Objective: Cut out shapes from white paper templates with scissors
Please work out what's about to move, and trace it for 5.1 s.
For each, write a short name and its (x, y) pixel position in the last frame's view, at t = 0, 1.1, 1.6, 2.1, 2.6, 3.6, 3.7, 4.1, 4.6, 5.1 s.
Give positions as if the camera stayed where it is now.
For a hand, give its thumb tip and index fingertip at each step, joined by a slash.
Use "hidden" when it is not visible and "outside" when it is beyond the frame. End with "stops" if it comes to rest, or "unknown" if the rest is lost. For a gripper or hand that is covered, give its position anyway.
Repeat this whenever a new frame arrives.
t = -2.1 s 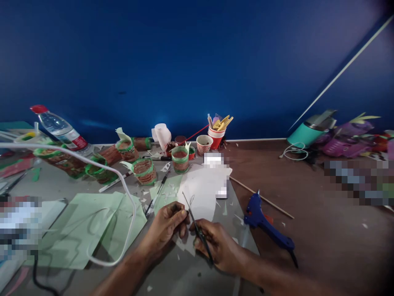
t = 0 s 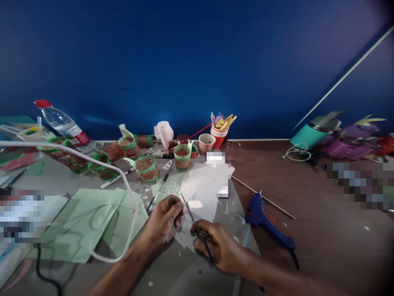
left hand: (185, 202)/(180, 212) (184, 198)/(179, 213) (185, 201)/(183, 211) (187, 201)/(182, 211) (184, 201)/(180, 207) (184, 201)/(177, 195) stops
right hand: (191, 246)/(193, 240) (192, 245)/(192, 242) (191, 243)/(193, 237) (192, 244)/(195, 241) (190, 241)/(194, 237) (193, 239)/(195, 236) (194, 240)/(197, 238) (195, 240)/(202, 240) (194, 239)/(194, 237) (194, 239)/(194, 238)

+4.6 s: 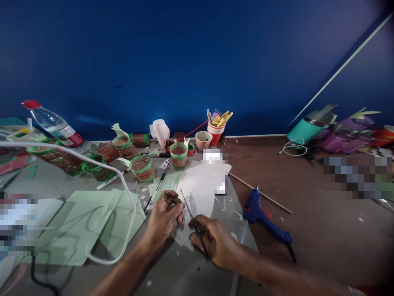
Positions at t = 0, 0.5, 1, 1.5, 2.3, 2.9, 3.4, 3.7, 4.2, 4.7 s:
black-handled scissors: (195, 224) (195, 225) (193, 225) (198, 222) (203, 218) (203, 218) (204, 219) (203, 220) (207, 214) (212, 210)
small white paper cutout: (183, 203) (180, 199) (177, 196) (176, 195) (176, 199) (154, 192) (132, 199) (132, 201) hidden hidden
left hand: (185, 202)/(175, 197) (183, 200)/(174, 196) (181, 198)/(173, 194) (178, 195)/(172, 194) (176, 195)/(176, 199) (154, 197)/(153, 192) (127, 201)/(132, 202) (125, 204)/(132, 201) (177, 209)/(181, 206) (183, 204)/(185, 198)
right hand: (191, 238)/(192, 235) (191, 238)/(192, 237) (191, 238)/(191, 239) (193, 231)/(193, 229) (203, 224)/(196, 224) (205, 225)/(199, 225) (204, 225)/(199, 225) (203, 226)/(199, 226) (210, 223)/(200, 220) (215, 217)/(203, 213)

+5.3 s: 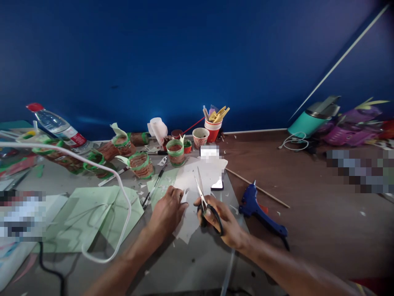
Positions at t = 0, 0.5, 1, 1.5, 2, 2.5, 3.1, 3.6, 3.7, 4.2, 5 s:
black-handled scissors: (204, 203) (200, 206) (195, 209) (195, 208) (195, 209) (194, 210) (193, 212) (191, 217) (191, 217) (189, 221) (193, 212)
small white paper piece: (185, 197) (182, 190) (184, 193) (186, 196) (186, 196) (185, 195) (181, 195) (173, 187) (172, 185) (172, 184) (182, 195)
left hand: (184, 203)/(183, 199) (181, 192)/(181, 190) (185, 194)/(183, 196) (190, 197)/(187, 202) (189, 197)/(186, 203) (187, 197)/(183, 201) (181, 193)/(177, 198) (176, 188)/(174, 192) (175, 187)/(173, 191) (172, 185)/(174, 185) (181, 192)/(180, 199)
right hand: (206, 210)/(197, 207) (196, 214)/(194, 212) (188, 221)/(191, 217) (189, 221)/(194, 218) (188, 221)/(192, 220) (187, 224)/(194, 221) (186, 228)/(190, 223) (187, 231)/(188, 227) (186, 231)/(188, 228) (186, 235)/(187, 232) (187, 228)/(189, 223)

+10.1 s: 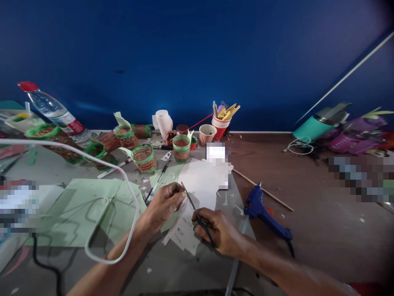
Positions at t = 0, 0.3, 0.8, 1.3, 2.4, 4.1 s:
black-handled scissors: (198, 215) (201, 211) (209, 207) (206, 208) (204, 210) (209, 205)
small white paper piece: (185, 193) (185, 194) (156, 197) (125, 203) (125, 193) hidden
left hand: (185, 196)/(183, 199) (185, 194)/(183, 195) (158, 197)/(156, 198) (125, 205)/(128, 207) (123, 195)/(124, 198) (178, 204)/(190, 191)
right hand: (191, 230)/(194, 227) (202, 220)/(197, 219) (211, 216)/(202, 213) (206, 217)/(201, 215) (203, 218)/(198, 217) (209, 215)/(203, 211)

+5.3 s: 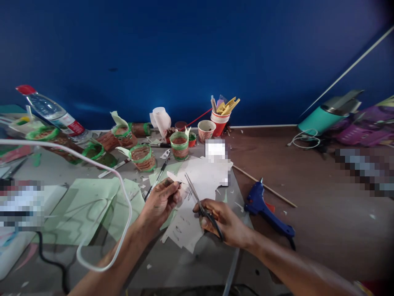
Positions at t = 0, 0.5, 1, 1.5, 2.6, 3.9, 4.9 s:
white paper template strip: (174, 178) (169, 176) (176, 181) (186, 191) (183, 190) (187, 193) (186, 193)
left hand: (179, 184)/(175, 190) (175, 181)/(170, 184) (181, 186)/(180, 191) (189, 192)/(186, 200) (185, 189)/(184, 200) (189, 191)/(184, 205) (187, 190)/(182, 205)

